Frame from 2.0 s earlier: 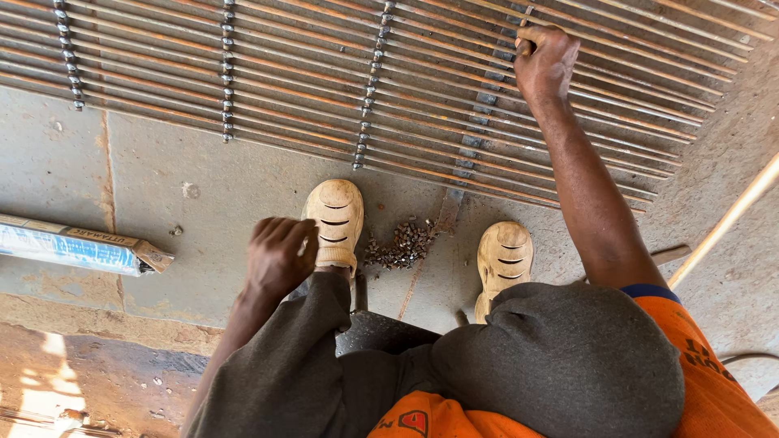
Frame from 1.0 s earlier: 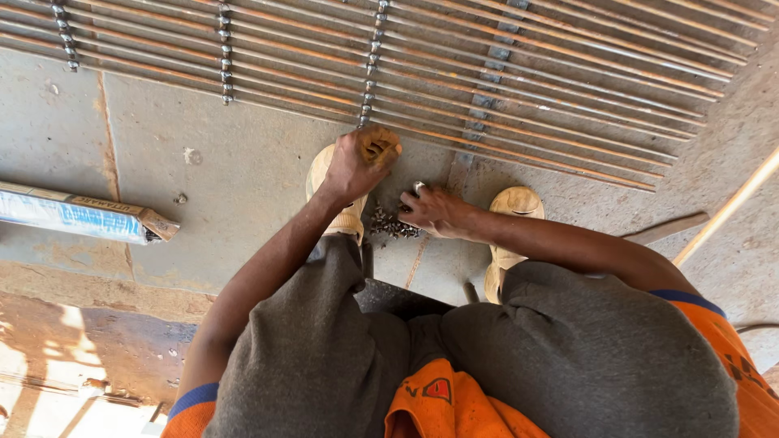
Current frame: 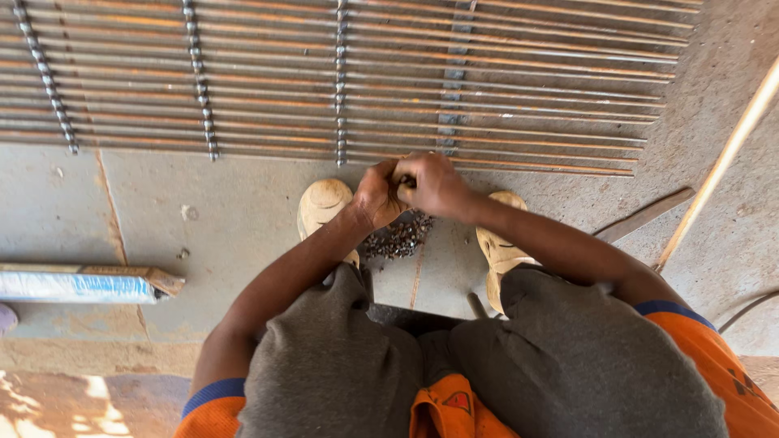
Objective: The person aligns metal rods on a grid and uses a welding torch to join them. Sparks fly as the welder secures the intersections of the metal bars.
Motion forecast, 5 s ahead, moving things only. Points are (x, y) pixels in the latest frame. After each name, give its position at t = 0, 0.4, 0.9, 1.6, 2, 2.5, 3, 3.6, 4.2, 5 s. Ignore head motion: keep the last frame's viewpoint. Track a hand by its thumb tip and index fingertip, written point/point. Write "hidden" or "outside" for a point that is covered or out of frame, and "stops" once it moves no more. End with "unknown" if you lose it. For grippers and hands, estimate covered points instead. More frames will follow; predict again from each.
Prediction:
handful of small metal spacer pieces: (404, 185) (410, 142) hidden hidden hidden (446, 85) (438, 94) (440, 83) (443, 87) (448, 92)
left hand: (394, 164)/(417, 167) (412, 115)/(423, 130) (421, 58)/(435, 19) (431, 41)/(427, 40) (430, 41)/(430, 39) (443, 48)/(445, 87) (437, 51)/(448, 78) (441, 55)/(451, 72) (427, 63)/(426, 43) (444, 54)/(450, 71)
right hand: (409, 195)/(403, 187) (441, 135)/(424, 139) (483, 37)/(479, 33) (471, 36)/(465, 30) (477, 49)/(464, 34) (445, 80)/(444, 76) (455, 62)/(450, 65) (462, 60)/(454, 56) (468, 48)/(463, 43) (449, 84)/(444, 85)

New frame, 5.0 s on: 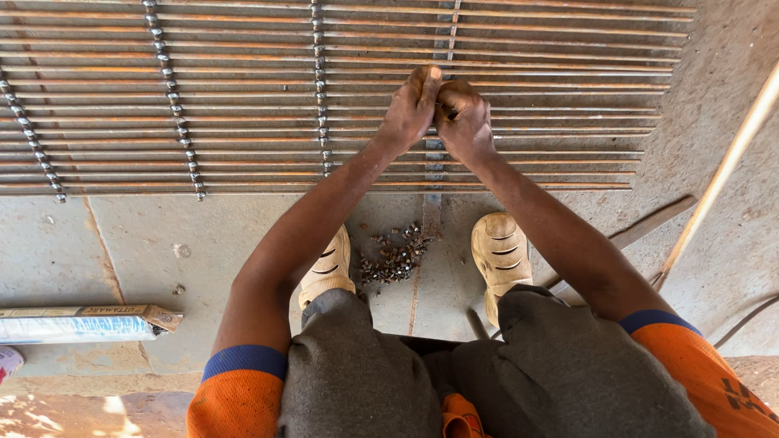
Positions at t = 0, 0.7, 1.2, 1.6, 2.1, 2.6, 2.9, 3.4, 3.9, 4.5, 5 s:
handful of small metal spacer pieces: (437, 109) (433, 110) (434, 100) hidden hidden hidden hidden hidden (459, 117) hidden hidden
left hand: (430, 73)/(438, 87) (433, 74)/(438, 94) (434, 77)/(441, 94) (407, 92)/(415, 57) (419, 77)/(414, 72) (416, 75)/(415, 69) (432, 107)/(432, 92) (441, 126)/(440, 105) (464, 110)/(473, 89) (405, 115)/(415, 74) (408, 100)/(416, 72)
right hand: (438, 101)/(432, 103) (448, 85)/(443, 84) (456, 79)/(454, 71) (464, 65)/(460, 60) (453, 69)/(447, 61) (466, 79)/(447, 68) (479, 92)/(469, 86) (466, 106)/(457, 92) (478, 95)/(478, 100) (467, 88)/(467, 81) (452, 72)/(452, 68)

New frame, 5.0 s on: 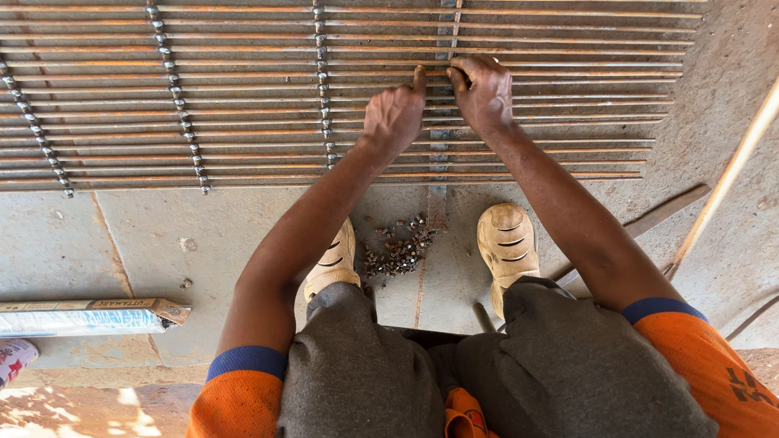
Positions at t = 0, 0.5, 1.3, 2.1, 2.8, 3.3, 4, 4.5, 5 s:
handful of small metal spacer pieces: hidden hidden (435, 129) (418, 111) hidden hidden hidden (439, 128) (419, 113)
left hand: (409, 95)/(417, 65) (418, 77)/(414, 76) (430, 89)/(440, 112) (426, 93)/(428, 99) (410, 105)/(421, 74) (419, 86)/(414, 84) (428, 86)/(425, 90) (434, 93)/(434, 89) (429, 97)/(428, 115)
right hand: (454, 65)/(454, 61) (461, 71)/(452, 70) (441, 120)/(434, 118) (468, 92)/(465, 83) (456, 78)/(455, 73) (460, 80)/(451, 77) (466, 85)/(456, 82) (447, 122)/(439, 122) (467, 95)/(465, 84)

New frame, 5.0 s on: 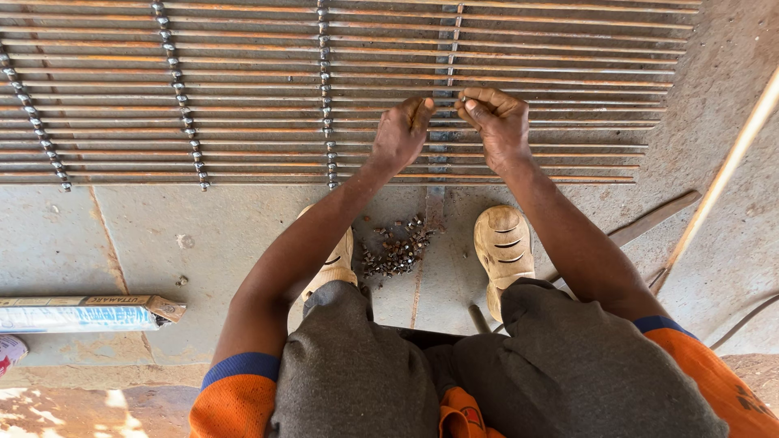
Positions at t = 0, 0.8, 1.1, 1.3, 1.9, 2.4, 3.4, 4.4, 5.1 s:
handful of small metal spacer pieces: (419, 117) hidden hidden hidden (429, 143) (426, 147) hidden hidden hidden
left hand: (429, 102)/(428, 119) (405, 126)/(417, 95) (410, 112)/(414, 99) (412, 105)/(412, 104) (423, 114)/(435, 126) (425, 112)/(434, 133) (413, 136)/(421, 103) (423, 85)/(413, 100) (366, 112)/(382, 106)
right hand: (466, 100)/(465, 89) (456, 93)/(453, 89) (456, 97)/(449, 93) (458, 97)/(451, 94) (435, 139)/(429, 136) (436, 142)/(429, 133) (463, 112)/(459, 109) (430, 105)/(433, 82) (460, 116)/(449, 105)

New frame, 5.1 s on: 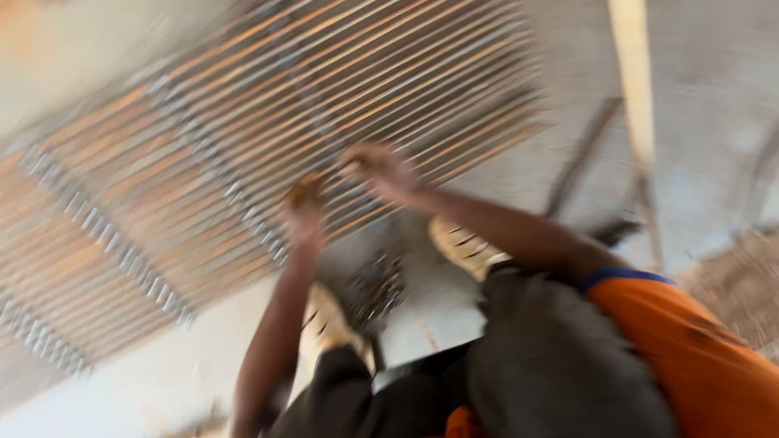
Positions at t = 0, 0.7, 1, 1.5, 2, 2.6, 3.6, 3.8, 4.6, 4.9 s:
handful of small metal spacer pieces: hidden hidden hidden hidden (347, 170) (351, 191) hidden hidden hidden hidden
left hand: (296, 189)/(308, 176) (336, 190)/(329, 157) (340, 187)/(336, 159) (343, 169)/(342, 168) (341, 162)/(348, 165) (334, 170)/(360, 181) (345, 179)/(340, 165) (349, 174)/(344, 175) (348, 180)/(341, 160) (349, 175)/(348, 172)
right hand: (359, 163)/(348, 156) (369, 142)/(364, 136) (368, 146)/(365, 141) (369, 147)/(361, 148) (365, 163)/(357, 165) (358, 178)/(358, 182) (365, 154)/(361, 151) (369, 153)/(363, 153) (369, 156)/(367, 151) (380, 164)/(374, 164)

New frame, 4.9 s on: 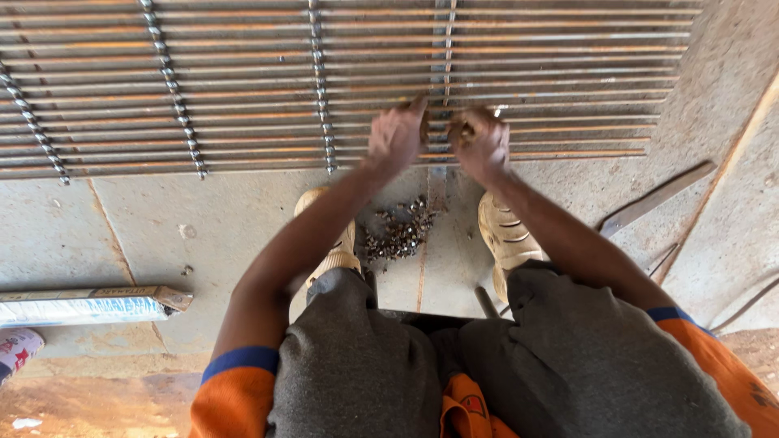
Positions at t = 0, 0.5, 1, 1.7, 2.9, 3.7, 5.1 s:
left hand: (422, 117)/(420, 114) (423, 118)/(430, 130) (418, 114)/(434, 144) (407, 143)/(415, 110) (414, 125)/(416, 105) (423, 115)/(436, 124) (410, 139)/(408, 126)
right hand: (459, 121)/(453, 118) (428, 159)/(426, 147) (444, 135)/(436, 130) (461, 110)/(457, 107) (468, 113)/(454, 108) (441, 137)/(432, 141) (451, 121)/(454, 113)

